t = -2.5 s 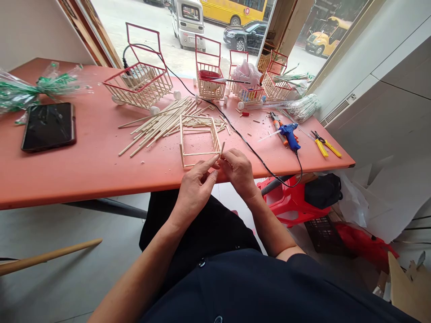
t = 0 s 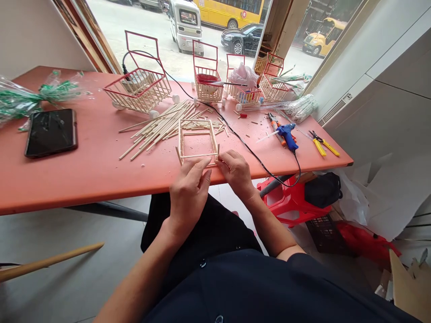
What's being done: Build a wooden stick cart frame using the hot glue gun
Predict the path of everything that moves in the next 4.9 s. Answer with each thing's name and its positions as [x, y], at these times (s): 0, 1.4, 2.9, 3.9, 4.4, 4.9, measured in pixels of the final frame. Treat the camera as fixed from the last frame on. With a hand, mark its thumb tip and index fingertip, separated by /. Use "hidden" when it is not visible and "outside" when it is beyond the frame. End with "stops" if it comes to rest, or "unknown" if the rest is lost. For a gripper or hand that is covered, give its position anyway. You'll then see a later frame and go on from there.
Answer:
wooden stick cart frame: [198, 144] [197, 142] [188, 141] [194, 150] [193, 143] [191, 143]
left hand: [208, 169]/[212, 157] [209, 154]/[215, 155] [163, 151]/[157, 137] [172, 134]/[174, 141] [180, 131]/[177, 123] [186, 125]/[189, 124]
right hand: [215, 159]/[216, 165] [215, 159]/[216, 165] [208, 154]/[209, 160] [218, 160]/[215, 164] [216, 158]/[216, 163] [226, 105]/[219, 122]

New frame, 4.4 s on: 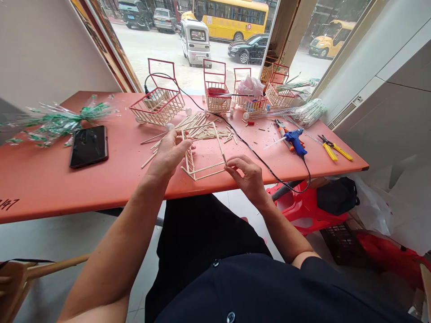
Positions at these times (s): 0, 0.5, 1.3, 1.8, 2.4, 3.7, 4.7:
wooden stick cart frame: [203, 153] [202, 152] [187, 161] [185, 160] [187, 156] [197, 158] [206, 152]
left hand: [192, 142]/[189, 134] [197, 136]/[200, 135] [190, 134]/[198, 134] [186, 130]/[194, 133] [190, 128]/[195, 133] [189, 133]/[188, 143] [182, 134]/[186, 142]
right hand: [225, 166]/[225, 170] [234, 116]/[227, 132] [191, 139]/[199, 140] [215, 132]/[214, 136] [208, 113]/[209, 139] [225, 132]/[220, 135] [205, 183]/[198, 162]

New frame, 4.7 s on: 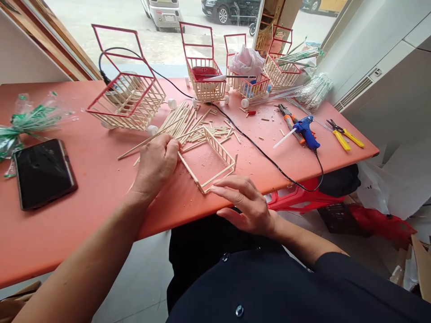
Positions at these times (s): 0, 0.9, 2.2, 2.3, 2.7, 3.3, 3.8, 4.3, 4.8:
wooden stick cart frame: [207, 160] [206, 160] [210, 159] [209, 159] [210, 158] [209, 157] [213, 154] [215, 153] [216, 150]
left hand: [173, 141]/[180, 150] [175, 141]/[180, 150] [212, 189]/[214, 178] [211, 186]/[214, 181] [212, 186]/[216, 185] [212, 187]/[217, 180] [225, 190]/[243, 173] [232, 177]/[248, 159] [231, 173]/[240, 166]
right hand: [218, 213]/[206, 190] [236, 168]/[237, 168] [238, 165]/[239, 170] [238, 165]/[238, 170] [238, 165]/[238, 170] [238, 164]/[238, 169] [240, 165]/[240, 170] [240, 166]/[240, 174] [242, 167]/[242, 176]

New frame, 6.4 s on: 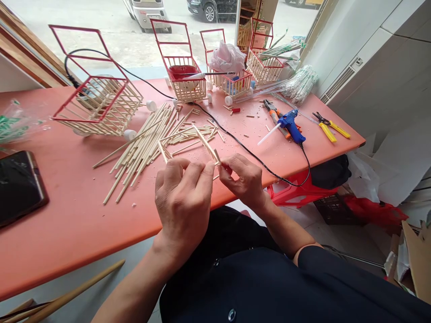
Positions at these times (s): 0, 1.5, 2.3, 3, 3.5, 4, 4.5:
wooden stick cart frame: [189, 151] [192, 165] [194, 168] stops
left hand: [207, 169]/[214, 165] [176, 189]/[176, 189] stops
right hand: [222, 164]/[220, 172] [216, 177]/[218, 181] [214, 178]/[218, 182] [214, 178]/[219, 181] [218, 175]/[225, 186] [215, 178]/[220, 182] [217, 175]/[226, 186]

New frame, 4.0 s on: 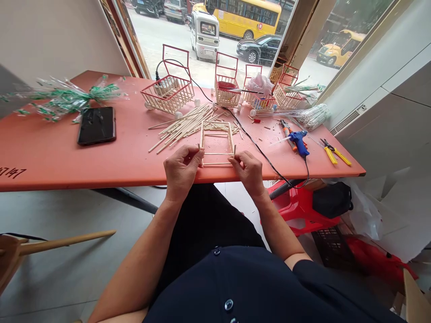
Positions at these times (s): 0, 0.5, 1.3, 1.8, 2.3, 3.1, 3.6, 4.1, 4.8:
long wooden stick: [164, 125] [164, 125] [164, 125] [164, 125] [164, 125] [164, 125] [164, 125] [164, 125] [178, 120]
left hand: [204, 151]/[202, 154] [204, 151]/[202, 154] [203, 151]/[200, 155] [202, 152]/[200, 155] [201, 151]/[199, 155] [201, 152]/[200, 155] [201, 154]/[201, 154] [201, 159]/[200, 151] [170, 122]/[171, 124]
right hand: [230, 157]/[232, 164] [232, 156]/[236, 168] [230, 156]/[232, 164] [229, 158]/[231, 165] [227, 158]/[232, 167] [228, 158]/[233, 167] [229, 160]/[233, 168] [231, 160]/[231, 165] [246, 135]/[242, 138]

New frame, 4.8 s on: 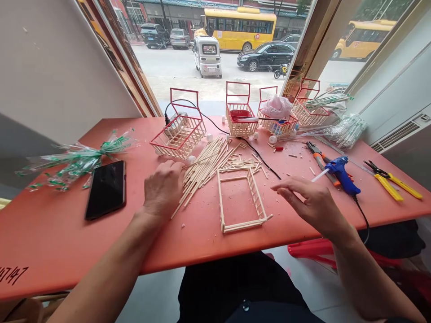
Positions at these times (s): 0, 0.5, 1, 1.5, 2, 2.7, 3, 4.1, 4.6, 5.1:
wooden stick cart frame: [242, 199] [242, 199] [242, 199] [238, 187] [239, 188] [239, 200] [239, 203] [238, 204] [244, 198] [246, 199]
long wooden stick: [191, 165] [198, 166] [201, 170] [206, 166] [205, 162] [206, 168] [212, 170] [202, 164] [188, 151] [224, 179]
left hand: [183, 170]/[184, 171] [175, 172]/[179, 165] [183, 167]/[187, 172] [189, 164]/[190, 171] [220, 180]/[209, 187] [208, 182]/[200, 190] [210, 183]/[206, 192] [207, 176]/[205, 185] [209, 177]/[211, 181] [224, 195]/[214, 205]
right hand: [278, 189]/[272, 191] [260, 173]/[259, 177] [262, 172]/[260, 179] [264, 171]/[260, 176] [263, 164]/[255, 162] [263, 173]/[258, 174] [261, 171]/[259, 181] [249, 173]/[254, 184] [258, 169]/[262, 180] [247, 161]/[252, 172]

